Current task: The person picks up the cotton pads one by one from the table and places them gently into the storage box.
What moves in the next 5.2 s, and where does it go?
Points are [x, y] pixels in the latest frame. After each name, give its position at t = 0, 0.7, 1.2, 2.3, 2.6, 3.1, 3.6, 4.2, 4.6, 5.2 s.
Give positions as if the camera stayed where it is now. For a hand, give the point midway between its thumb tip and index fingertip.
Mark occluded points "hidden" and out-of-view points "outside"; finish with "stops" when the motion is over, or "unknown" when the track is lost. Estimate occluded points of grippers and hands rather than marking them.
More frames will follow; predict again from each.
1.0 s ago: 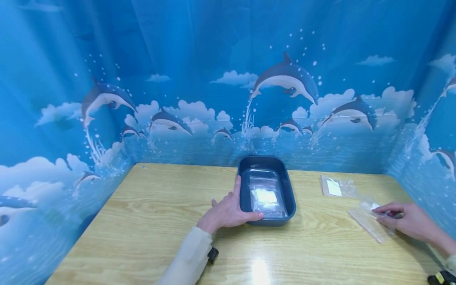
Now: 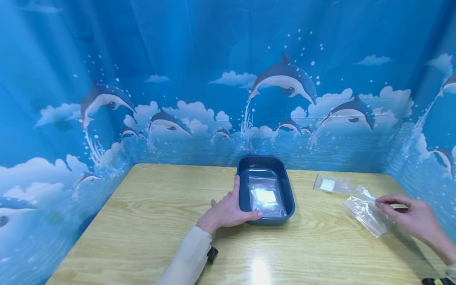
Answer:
larger clear zip bag with cotton pad: [368, 212] [353, 206] [322, 194] [273, 192] [267, 194] [261, 197] [259, 196] [264, 197] stops
right hand: [376, 205] [359, 198] [328, 186] [279, 182] [269, 186] [262, 198] [260, 200] [270, 188] [290, 183] [315, 184]

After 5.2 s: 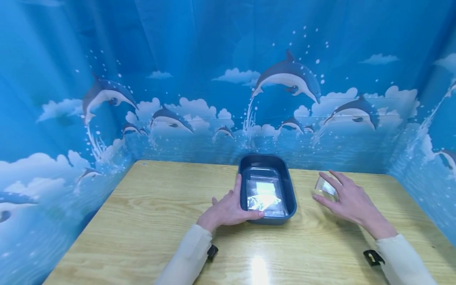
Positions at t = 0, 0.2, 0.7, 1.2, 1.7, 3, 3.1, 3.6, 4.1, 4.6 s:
smaller clear zip bag with cotton pad: [331, 187] [331, 187] [334, 186] [333, 187] [333, 196] [338, 197] [338, 197] [335, 199] [324, 199] [313, 195]
right hand: [317, 184] [323, 182] [330, 183] [335, 181] [328, 188] [334, 198] [334, 198] [333, 200] [324, 200] [312, 196]

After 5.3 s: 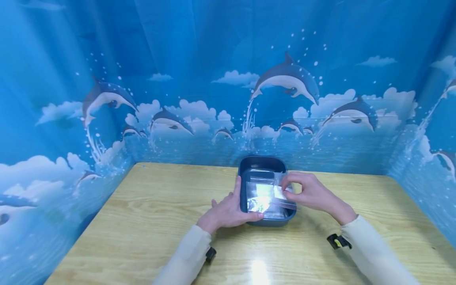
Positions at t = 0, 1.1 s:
smaller clear zip bag with cotton pad: [284, 192] [266, 198]
right hand: [283, 193] [263, 199]

